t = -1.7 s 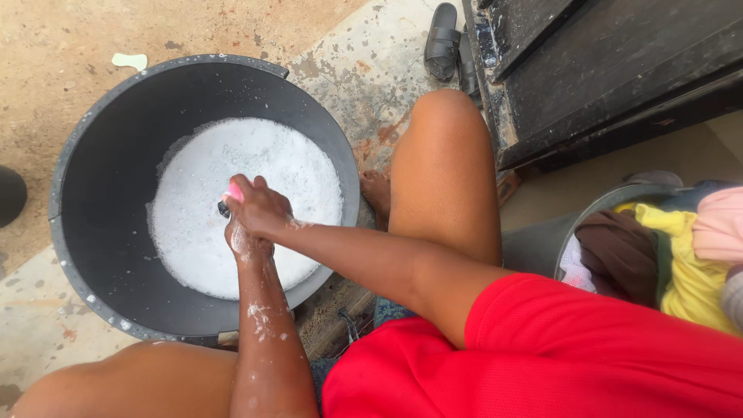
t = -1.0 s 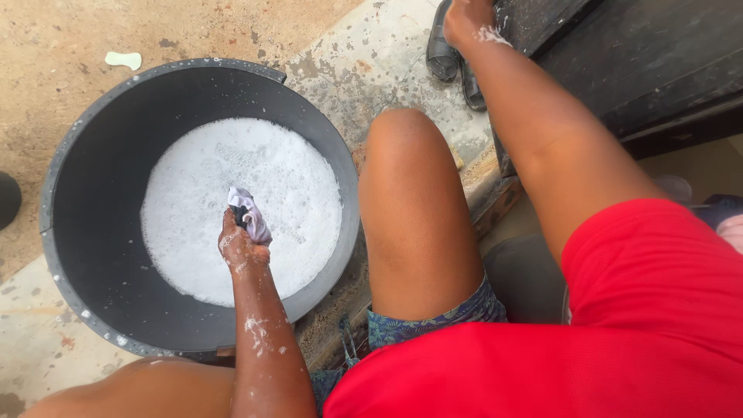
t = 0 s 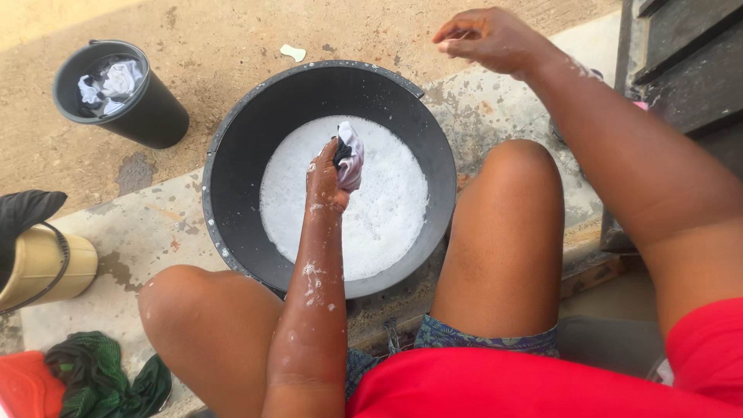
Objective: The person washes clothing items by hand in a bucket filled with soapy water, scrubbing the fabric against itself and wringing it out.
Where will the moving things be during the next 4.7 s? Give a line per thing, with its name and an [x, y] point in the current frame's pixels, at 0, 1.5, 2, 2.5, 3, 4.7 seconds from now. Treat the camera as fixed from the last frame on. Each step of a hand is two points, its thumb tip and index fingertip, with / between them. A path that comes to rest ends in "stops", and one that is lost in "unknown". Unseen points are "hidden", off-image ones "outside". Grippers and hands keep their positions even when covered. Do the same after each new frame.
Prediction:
white and black sock: [348, 156] [269, 157] [285, 131] [274, 121] [289, 118] [309, 127]
left hand: [332, 142]/[340, 145] [272, 124]/[286, 131] [246, 104]/[265, 109] [253, 106]/[256, 96] [257, 109]/[274, 99] [278, 104]/[290, 117]
right hand: [453, 56]/[447, 39] [232, 154]/[249, 156] [287, 119]/[313, 124] [302, 153]/[314, 143] [305, 112]/[308, 111] [316, 101]/[321, 104]

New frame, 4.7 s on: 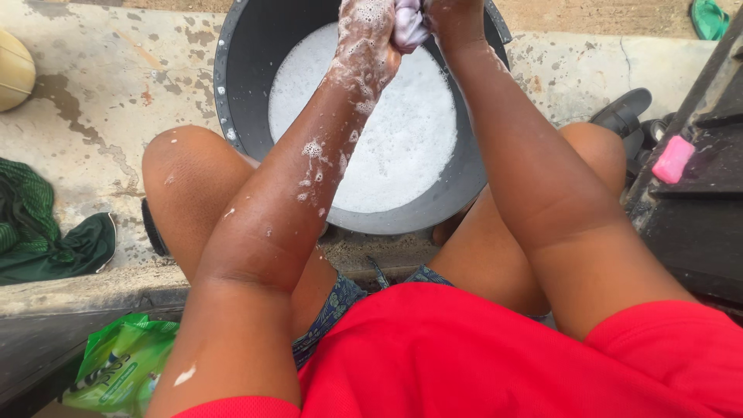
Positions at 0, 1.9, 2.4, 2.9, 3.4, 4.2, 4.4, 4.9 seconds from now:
white and black sock: [407, 23] [392, 40] [380, 74] [371, 120] [362, 128] [353, 136] [352, 150] [351, 136]
left hand: outside [393, 2]/[397, 14] [389, 5]/[395, 19] unknown
right hand: outside/[425, 2] [424, 17]/[423, 18] [398, 51]/[391, 43] [400, 75]/[400, 68] [367, 131]/[369, 117] [342, 106]/[356, 116] [366, 116]/[372, 110] [336, 148]/[343, 145]

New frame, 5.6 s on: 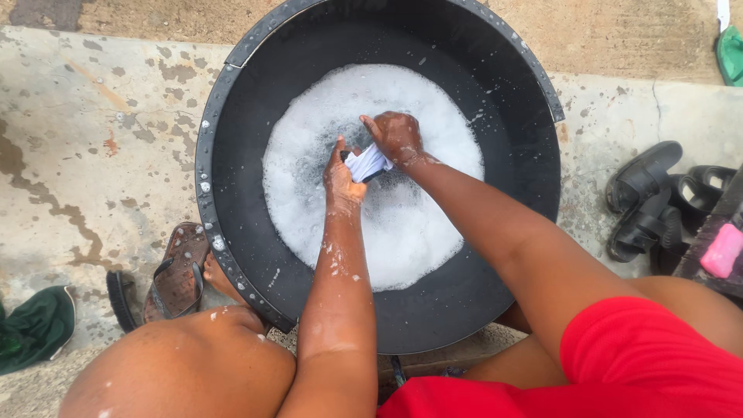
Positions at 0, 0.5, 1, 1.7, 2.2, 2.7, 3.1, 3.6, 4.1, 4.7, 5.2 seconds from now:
white and black sock: [367, 163] [357, 183] [338, 156] [359, 121] [386, 78] [489, 157] [441, 195] [402, 140] [374, 168] [350, 191] [372, 144]
left hand: [327, 144]/[348, 148] [333, 162]/[339, 168] [333, 137]/[349, 136] [341, 166]/[343, 169] [371, 90]/[396, 72] [440, 146]/[476, 132] [363, 162]/[380, 158] [353, 160]/[365, 162] [346, 170]/[346, 176] [344, 149]/[362, 152] [348, 174]/[353, 174]
right hand: [357, 122]/[374, 134] [352, 163]/[359, 146] [327, 151]/[341, 159] [362, 149]/[372, 141] [379, 124]/[382, 93] [472, 153]/[478, 117] [461, 127]/[456, 160] [403, 97]/[400, 113] [383, 88]/[396, 76] [350, 213]/[360, 211] [378, 160]/[390, 138]

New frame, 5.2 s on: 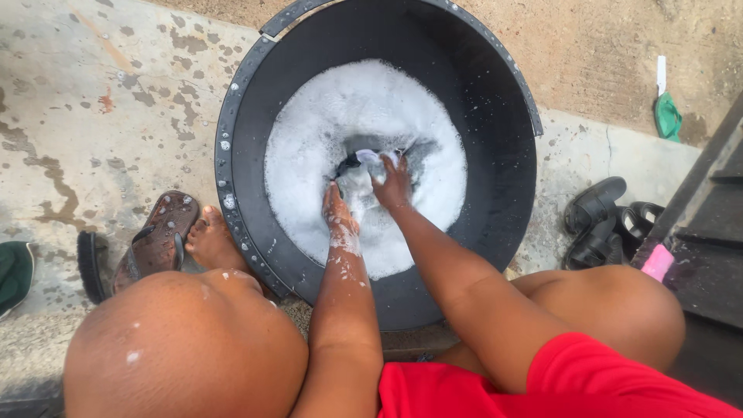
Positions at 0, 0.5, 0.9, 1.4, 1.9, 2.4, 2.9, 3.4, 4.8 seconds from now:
white and black sock: [363, 159] [359, 167] [364, 161] [371, 154] [378, 146] [502, 141] [541, 167] [566, 130] [519, 94]
left hand: [337, 184]/[341, 185] [338, 199]/[332, 189] [350, 150]/[368, 159] [315, 175]/[320, 190] [359, 142]/[375, 144] [469, 99]/[453, 110] [550, 156]/[552, 133] [584, 97]/[543, 108] [528, 76]/[534, 68]
right hand: [369, 173]/[383, 155] [343, 172]/[355, 169] [346, 157]/[355, 174] [369, 178]/[367, 171] [363, 136]/[381, 135] [554, 125]/[554, 141] [570, 189]/[565, 117] [612, 104]/[561, 126] [519, 110]/[522, 130]

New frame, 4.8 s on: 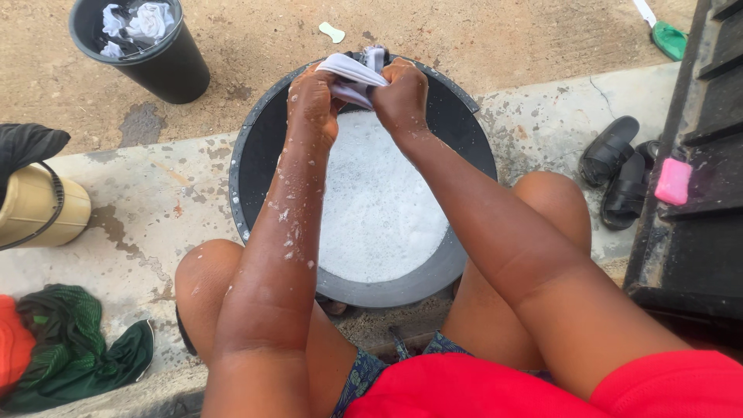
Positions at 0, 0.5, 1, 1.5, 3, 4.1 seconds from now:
white and black sock: [354, 77] [352, 84] [362, 87] [351, 57] [284, 87] [394, 119]
left hand: [338, 65]/[344, 59] [333, 71]/[337, 63] [339, 55]/[358, 60] [338, 71]/[358, 71] [290, 48]/[300, 43] [422, 91]/[439, 75]
right hand: [372, 85]/[383, 95] [375, 87]/[373, 57] [384, 80]/[371, 60] [435, 30]/[343, 39] [309, 164]/[325, 156] [468, 70]/[466, 67]

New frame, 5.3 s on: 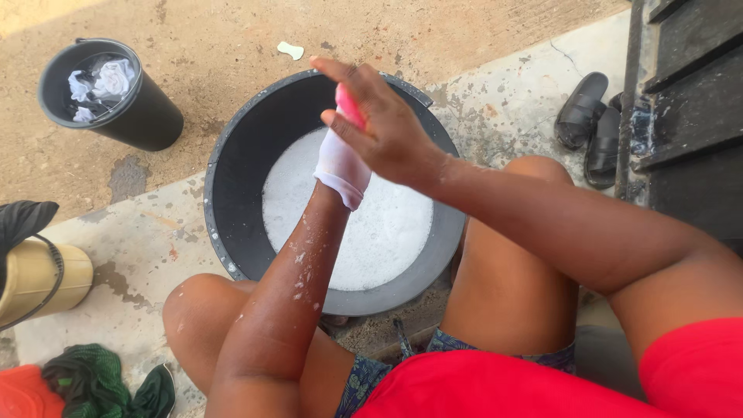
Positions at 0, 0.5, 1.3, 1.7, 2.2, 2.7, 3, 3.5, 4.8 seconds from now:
pink soap bar: [349, 106] [287, 143] [366, 86] hidden hidden hidden [615, 150] stops
white and black sock: [344, 163] [341, 175] [341, 178] [335, 150] [338, 152] [315, 152] [314, 148] [313, 160] [309, 120]
left hand: [350, 111]/[366, 99] [326, 124]/[346, 123] [363, 140]/[369, 117] [356, 123]/[363, 91] [359, 130]/[366, 104] [333, 120]/[333, 102] [329, 106]/[337, 92] [346, 129]/[344, 117] [289, 151]/[292, 91]
right hand: [344, 120]/[337, 71] [299, 136]/[294, 108] [352, 105]/[351, 70] [587, 114]/[603, 92] [589, 120]/[593, 118] [580, 99]/[605, 75] [349, 120]/[334, 91] [284, 149]/[291, 158] [354, 62]/[370, 49]

